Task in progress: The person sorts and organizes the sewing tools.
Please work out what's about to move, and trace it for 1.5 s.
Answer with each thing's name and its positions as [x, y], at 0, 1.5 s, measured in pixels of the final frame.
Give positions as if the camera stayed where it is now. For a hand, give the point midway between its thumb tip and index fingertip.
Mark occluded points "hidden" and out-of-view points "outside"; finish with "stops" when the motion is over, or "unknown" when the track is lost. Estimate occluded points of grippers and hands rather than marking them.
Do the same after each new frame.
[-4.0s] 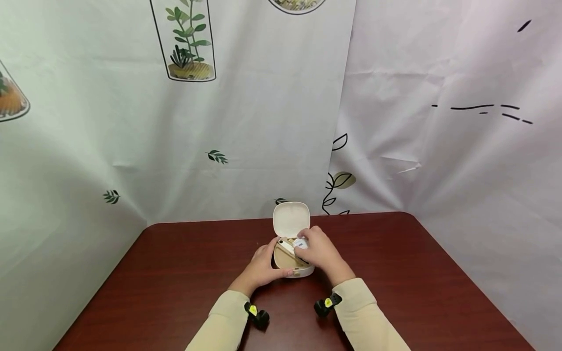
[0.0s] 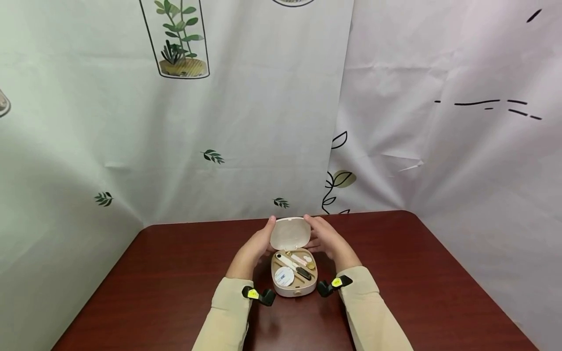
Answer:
cream sewing kit box with hinged lid: [293, 266] [293, 247]
round white tape measure: [284, 277] [285, 251]

